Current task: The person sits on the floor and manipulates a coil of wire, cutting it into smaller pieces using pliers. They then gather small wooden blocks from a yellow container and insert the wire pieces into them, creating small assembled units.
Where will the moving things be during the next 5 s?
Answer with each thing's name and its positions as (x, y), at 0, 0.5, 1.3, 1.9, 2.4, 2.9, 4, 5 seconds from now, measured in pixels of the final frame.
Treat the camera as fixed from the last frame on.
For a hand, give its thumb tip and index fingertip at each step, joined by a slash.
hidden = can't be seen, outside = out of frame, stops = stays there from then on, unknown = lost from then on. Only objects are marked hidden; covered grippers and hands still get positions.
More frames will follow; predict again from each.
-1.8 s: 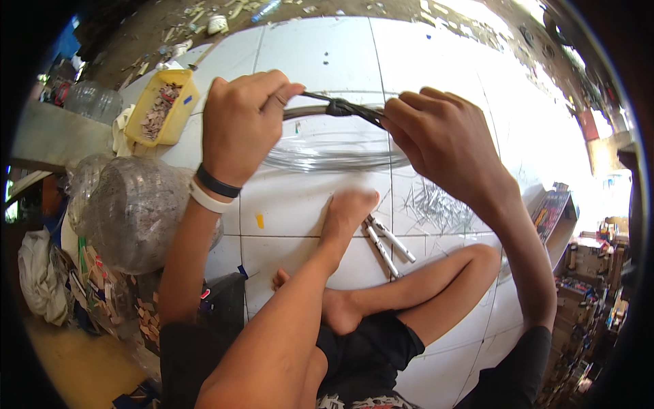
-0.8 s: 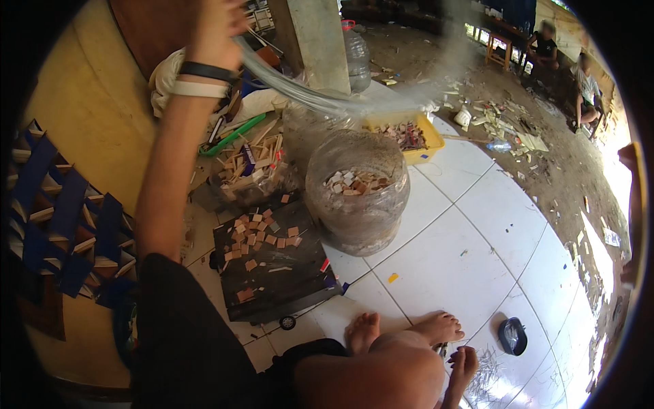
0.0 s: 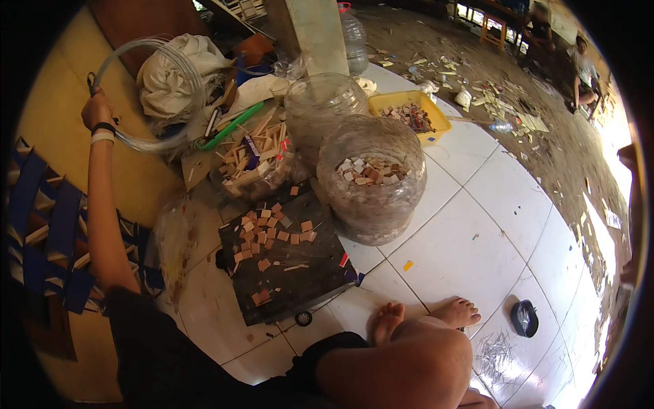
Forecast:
coil of silver wire: (148, 95) (194, 110) (242, 139) hidden hidden hidden hidden hidden
white-handled cutting pliers: (457, 345) (457, 345) (457, 345) (461, 347) (500, 365) outside outside outside
left hand: (98, 87)/(107, 98) (201, 105)/(194, 109) (353, 293)/(366, 283) (452, 300)/(461, 297) (415, 277)/(431, 270) (421, 281)/(443, 272) (466, 338)/(494, 314) (475, 355)/(502, 341)
right hand: (423, 352)/(420, 350) (427, 369)/(425, 367) (437, 371)/(432, 372) (438, 353)/(462, 355) (475, 373)/(471, 372) outside (443, 355)/(450, 358) (514, 383)/(521, 392)

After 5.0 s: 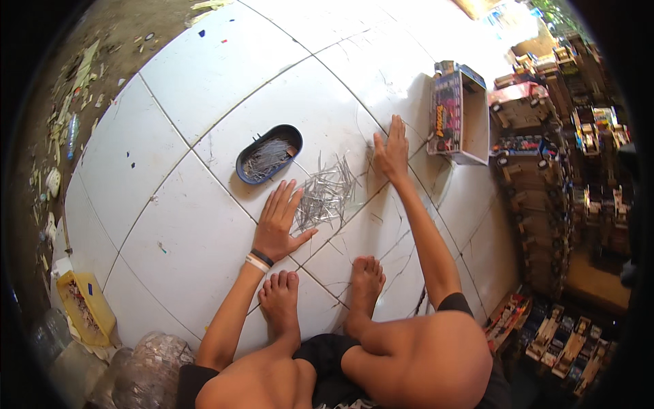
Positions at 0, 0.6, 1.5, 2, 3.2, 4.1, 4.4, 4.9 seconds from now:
bunch of short cut wire pieces: (327, 192) (327, 192) (314, 210) (304, 201) (320, 193) (318, 206) (312, 210) (312, 208)
left hand: (313, 228)/(299, 188) (297, 194)/(292, 163) (307, 251)/(289, 195) (300, 236)/(274, 187) (317, 230)/(288, 180) (316, 223)/(315, 179) (314, 222)/(306, 183) (309, 226)/(281, 189)
right hand: (376, 133)/(395, 116) (361, 156)/(375, 131) (328, 251)/(331, 184) (313, 200)/(311, 154) (340, 189)/(355, 162) (326, 213)/(324, 192) (327, 212)/(321, 192) (329, 216)/(331, 189)

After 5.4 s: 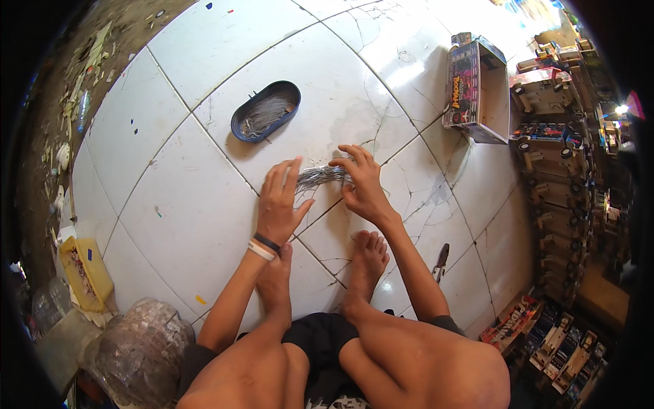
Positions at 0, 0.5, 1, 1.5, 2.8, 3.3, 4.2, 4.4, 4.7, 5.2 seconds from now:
left hand: (305, 198)/(296, 157) (302, 195)/(298, 159) (325, 197)/(315, 155) (315, 186)/(322, 141) (313, 193)/(307, 149) (306, 195)/(289, 157) (314, 190)/(323, 158) (315, 192)/(322, 159) (300, 199)/(276, 166) (314, 203)/(297, 161)
right hand: (333, 186)/(330, 165) (336, 181)/(332, 160) (334, 184)/(341, 149) (329, 184)/(326, 154) (329, 181)/(322, 156) (349, 182)/(359, 149) (328, 192)/(325, 161) (328, 190)/(327, 160) (360, 183)/(374, 157) (329, 191)/(354, 155)

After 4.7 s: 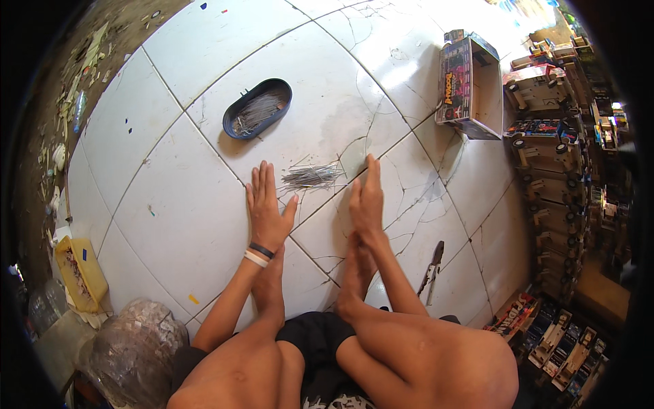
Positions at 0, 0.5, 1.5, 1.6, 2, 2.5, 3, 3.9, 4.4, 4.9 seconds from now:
bunch of short cut wire pieces: (311, 177) (313, 177) (312, 180) (313, 180) (319, 173) (311, 156) (267, 103) (257, 111) stops
small bunch of short wire pieces: hidden hidden hidden hidden hidden (312, 170) (312, 170) (292, 190) (300, 188) (296, 196)
left hand: (292, 197)/(268, 164) (306, 201)/(288, 158) (303, 191)/(308, 169) (303, 191)/(308, 171) (308, 178)/(309, 172) (296, 164)/(297, 159) (253, 109)/(253, 99) (275, 199)/(278, 178) (281, 203)/(285, 176) (289, 213)/(293, 182)
right hand: (352, 180)/(366, 154) (321, 189)/(345, 152) (322, 188)/(320, 174) (324, 184)/(322, 176) (325, 181)/(322, 169) (353, 180)/(355, 166) (325, 193)/(328, 168) (318, 189)/(313, 179) (312, 206)/(327, 176) (301, 209)/(300, 188)

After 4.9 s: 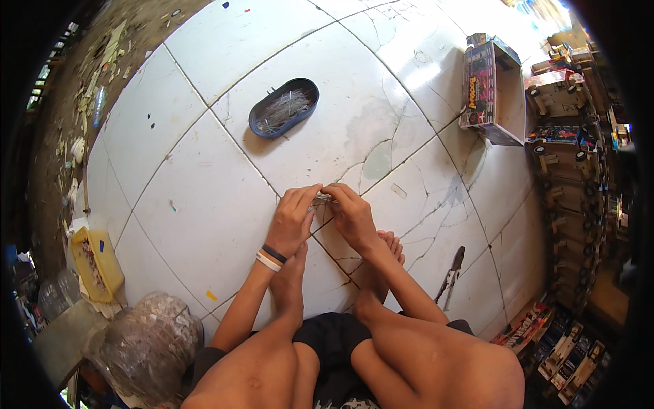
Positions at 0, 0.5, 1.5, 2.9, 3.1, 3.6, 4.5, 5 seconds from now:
small bunch of short wire pieces: (322, 196) (316, 199) (327, 191) (326, 150) (291, 102) hidden hidden hidden
dark blue oval container: (284, 108) (284, 108) (284, 108) (284, 108) (284, 108) (284, 108) (284, 108) (339, 127)
yellow tub of wooden blocks: (96, 265) (96, 265) (96, 265) (96, 265) (96, 265) (96, 265) (117, 238) (197, 203)
left hand: (313, 213)/(318, 182) (310, 207)/(313, 196) (309, 203)/(313, 198) (303, 207)/(306, 204) (298, 182)/(299, 179) (183, 149)/(181, 140) (150, 232)/(148, 231) (204, 264)/(191, 241)
right hand: (325, 210)/(325, 188) (331, 204)/(325, 196) (339, 190)/(332, 180) (332, 151)/(333, 149) (293, 101)/(290, 81) (366, 142)/(362, 131) (310, 145)/(297, 119) (354, 155)/(356, 142)

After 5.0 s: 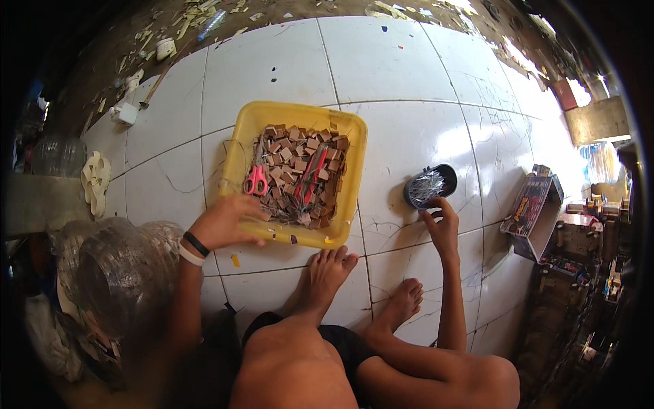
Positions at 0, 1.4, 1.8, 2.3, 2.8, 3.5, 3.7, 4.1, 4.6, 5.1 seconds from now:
pink-handled scissors: (256, 176) (196, 221) (172, 230) (90, 202) (183, 183) (95, 125) (93, 80) (237, 15) (25, 268) (87, 385)
tangled bundle of dark wire: (302, 194) (85, 157) (28, 152) hidden hidden (70, 276) (157, 305) (231, 252) (238, 285) (189, 340)
left hand: (259, 229)/(258, 201) (76, 142)/(92, 119) unknown
right hand: (422, 212)/(429, 203) (420, 210)/(426, 200) (421, 209)/(425, 192) (331, 174)/(321, 140) (195, 217)/(196, 193) (157, 99)/(141, 115) (165, 68)/(140, 82) (274, 32)/(266, 47) (49, 237)/(48, 230) (95, 359)/(85, 336)

